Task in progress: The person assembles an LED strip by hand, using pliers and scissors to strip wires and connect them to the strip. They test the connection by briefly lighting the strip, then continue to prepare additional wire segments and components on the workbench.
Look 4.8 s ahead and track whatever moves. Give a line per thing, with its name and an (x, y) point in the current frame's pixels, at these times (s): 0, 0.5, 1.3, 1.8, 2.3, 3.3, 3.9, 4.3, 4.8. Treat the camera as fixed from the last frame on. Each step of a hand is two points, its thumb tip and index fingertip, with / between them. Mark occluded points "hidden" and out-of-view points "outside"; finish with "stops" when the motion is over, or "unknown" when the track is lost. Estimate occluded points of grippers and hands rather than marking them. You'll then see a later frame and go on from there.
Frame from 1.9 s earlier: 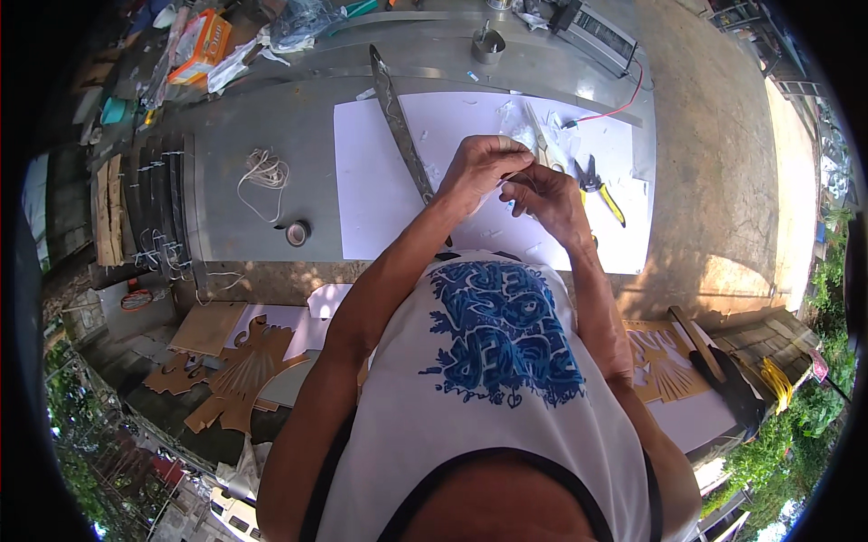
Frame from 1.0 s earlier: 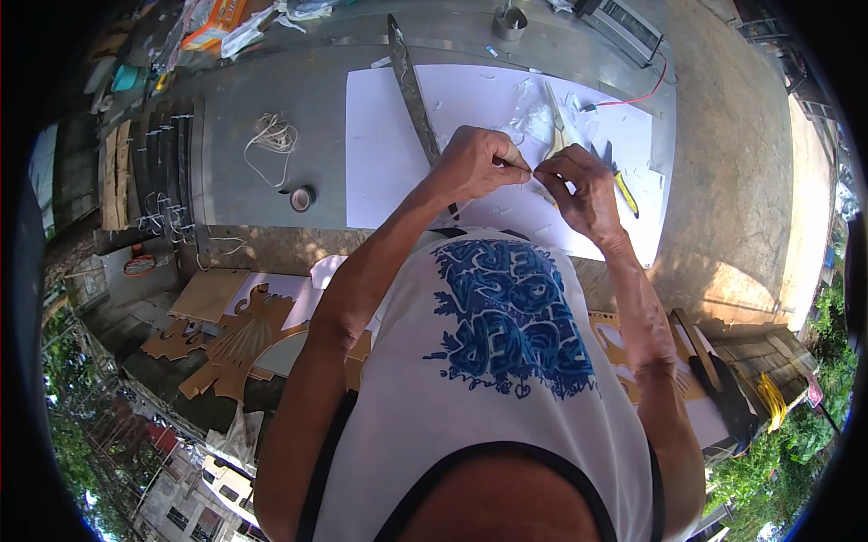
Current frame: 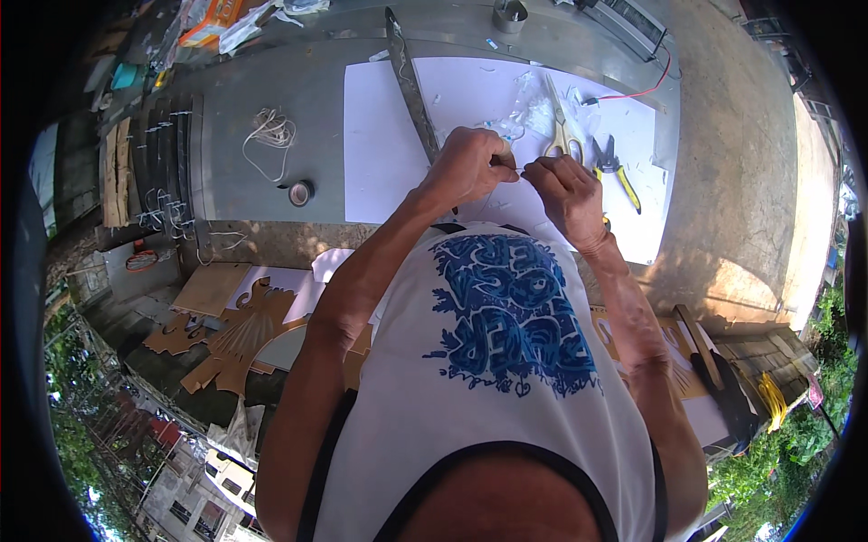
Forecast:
thin white lead wire: (519, 171) (525, 168) (524, 169) (503, 144) (504, 142) (522, 121) (548, 108) stops
red power lead with clip: (625, 95) (625, 95) (625, 95) (625, 95) (625, 95) (637, 72) stops
left hand: (512, 181)/(508, 168) (515, 169)/(510, 163) (520, 172)/(517, 161) (499, 154)/(498, 153) (501, 137)/(500, 142) (549, 114)/(544, 121) (569, 110)/(561, 114) stops
right hand: (533, 180)/(531, 167) (541, 168)/(537, 179) (539, 176)/(540, 172) (611, 148)/(610, 145) (613, 119)/(606, 102) (602, 107)/(595, 96) stops

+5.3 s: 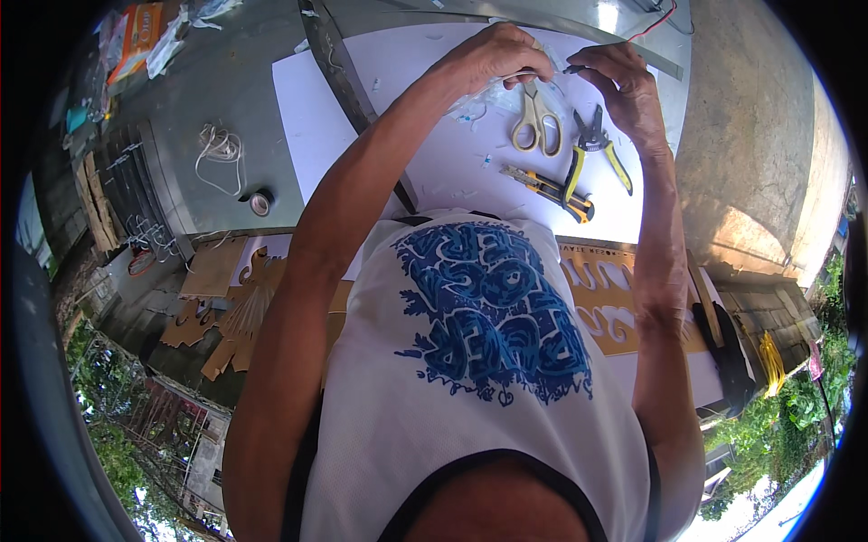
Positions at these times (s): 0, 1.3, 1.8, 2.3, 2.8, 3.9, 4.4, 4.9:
thin white lead wire: (523, 73) (521, 86) (525, 88) (512, 94) (561, 75) (501, 77) stops
red power lead with clip: (646, 33) (628, 35) (628, 36) (627, 35) (623, 32) (631, 34) (641, 29) (626, 15)
left hand: (550, 77)/(538, 80) (559, 75)/(554, 81) (564, 84)/(562, 82) (563, 90)/(558, 87) (567, 89)/(555, 76) (340, 117)/(340, 118) (367, 99)/(364, 99) (407, 94)/(405, 88)
right hand: (581, 71)/(573, 56) (573, 92)/(570, 67) (576, 85)/(574, 70) (576, 84)/(574, 72) (583, 79)/(583, 70) (583, 46)/(584, 43) (593, 40)/(593, 37) (594, 34)/(619, 3)

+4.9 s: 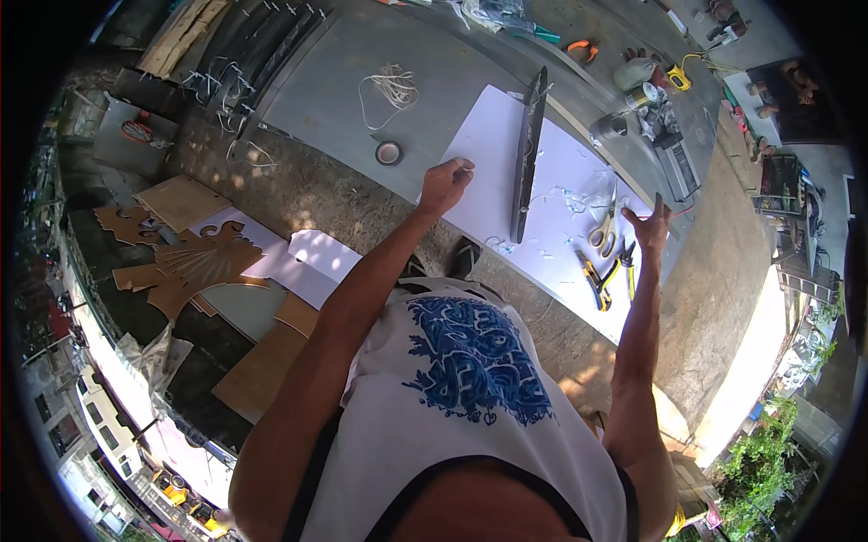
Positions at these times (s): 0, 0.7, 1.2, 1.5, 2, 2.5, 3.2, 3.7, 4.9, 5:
long dark metal bar with LEDs: (528, 152) (528, 148) (441, 106) (388, 114) (302, 84) (310, 69) (306, 58) stops
round metal cup: (609, 129) (609, 129) (609, 129) (609, 129) (609, 129) (609, 129) (610, 131) (599, 124) (577, 144) (577, 144)
left hand: (469, 175)/(470, 170) (454, 227)/(454, 230) (467, 137)/(447, 131) (404, 117)/(399, 130) (309, 79)/(306, 90) (312, 66)/(305, 70) (369, 112)/(367, 105) (436, 167)/(434, 157) (470, 176)/(474, 164) (470, 147)/(473, 133)
right hand: (623, 208)/(655, 193) (522, 152)/(529, 149) (464, 151)/(467, 135) (433, 159)/(432, 136) (482, 181)/(482, 174) (484, 210)/(487, 203) (606, 132)/(623, 127) (587, 137)/(606, 123) (559, 218)/(562, 207) (557, 215)/(561, 203)

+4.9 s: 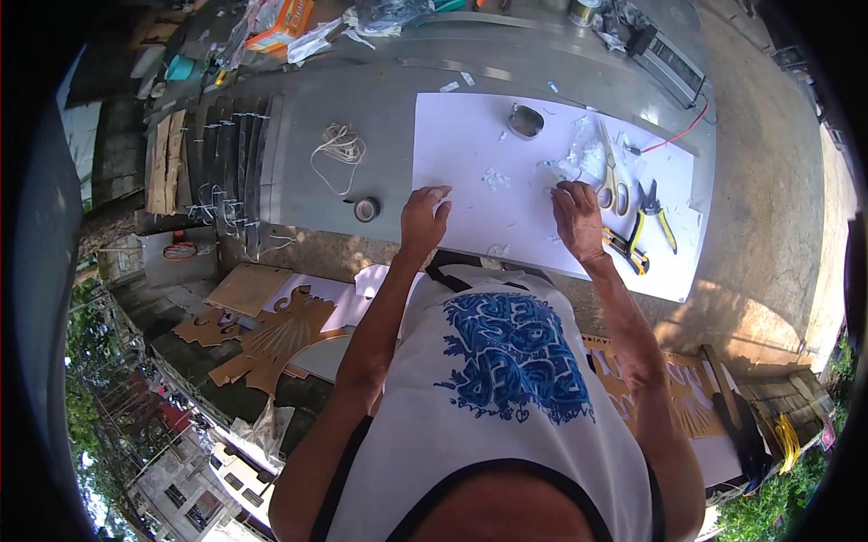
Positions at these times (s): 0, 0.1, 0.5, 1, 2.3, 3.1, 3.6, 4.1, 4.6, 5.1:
gray plastic bag: (391, 14) (391, 14) (391, 14) (391, 14) (367, 5) (368, 34) (368, 34) (368, 34) (374, 21) (373, 14)
white LED module bundle: hidden hidden hidden hidden hidden (413, 129) (398, 142) (398, 158) stops
white LED module bundle: hidden hidden hidden hidden hidden (438, 145) (466, 154) (439, 120) (427, 120) (403, 54)
left hand: (449, 204)/(448, 190) (436, 175)/(432, 161) (429, 126)/(411, 109) (434, 136)/(414, 115) (431, 140)/(412, 118) (415, 123)/(419, 134) (391, 119)/(405, 127) (385, 111)/(367, 97) (368, 52)/(349, 34) (368, 57)/(366, 44)
right hand: (558, 204)/(556, 191) (555, 202)/(552, 189) (560, 204)/(556, 187) (434, 77)/(421, 59) (428, 44)/(417, 49) (449, 173)/(453, 145) (495, 181)/(494, 170) (467, 135)/(470, 115) (434, 115)/(440, 115) (409, 60)/(408, 49)

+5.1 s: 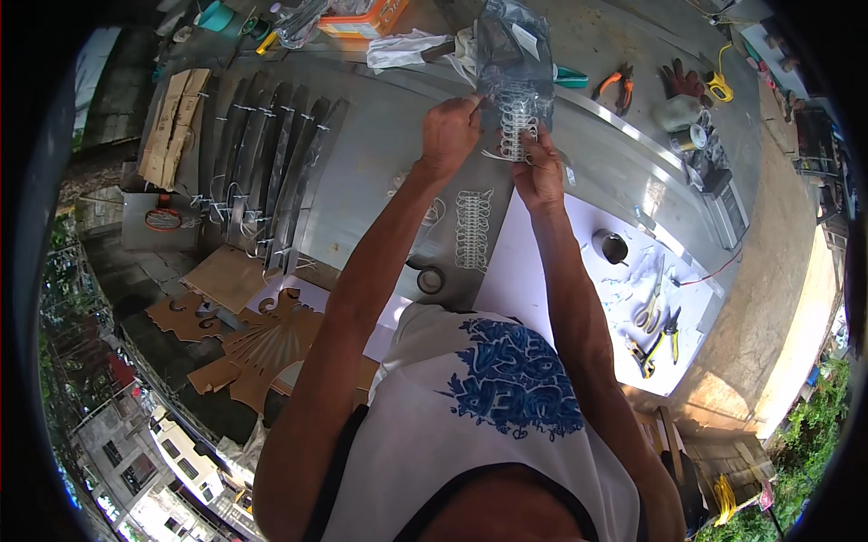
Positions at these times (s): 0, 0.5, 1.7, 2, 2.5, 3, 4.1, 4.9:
gray plastic bag: (515, 75) (494, 56) (534, 107) (534, 107) (534, 107) (534, 107) (541, 53) (534, 109)
white LED module bundle: (472, 229) (472, 229) (472, 229) (473, 224) (514, 280) (505, 269) stops
white LED module bundle: hidden hidden hidden hidden (534, 264) (579, 260) hidden hidden
left hand: (477, 111)/(481, 96) (482, 121)/(494, 106) (491, 189)/(467, 166) (485, 230)/(461, 186) (519, 282)/(520, 263) (517, 249)/(516, 246) (533, 107)/(532, 101) (532, 172)/(526, 149)
right hand: (522, 136)/(521, 120) (518, 94)/(518, 86) (594, 322)/(593, 311) (582, 330)/(582, 320) (562, 290)/(571, 270) (620, 268)/(617, 264) (547, 101)/(548, 91) (576, 310)/(578, 300)

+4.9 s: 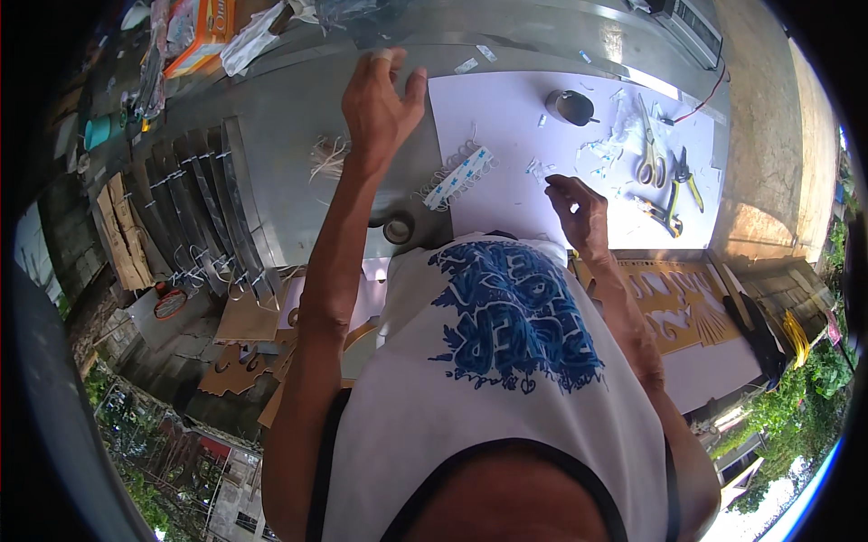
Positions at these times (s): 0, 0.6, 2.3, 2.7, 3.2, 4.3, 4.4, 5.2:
white LED module bundle: (458, 178) (480, 168) (503, 148) (500, 147) (500, 147) (498, 142) stops
yellow and black utility knife: (660, 215) (658, 208) (570, 184) (530, 177) (524, 172) stops
left hand: (420, 73)/(399, 55) (475, 176)/(463, 152) (498, 153)/(487, 143) (501, 152)/(487, 142) stops
right hand: (550, 188)/(547, 177) (669, 180)/(672, 170) (574, 181)/(584, 154) (533, 184)/(534, 160) (530, 178)/(528, 158) stops

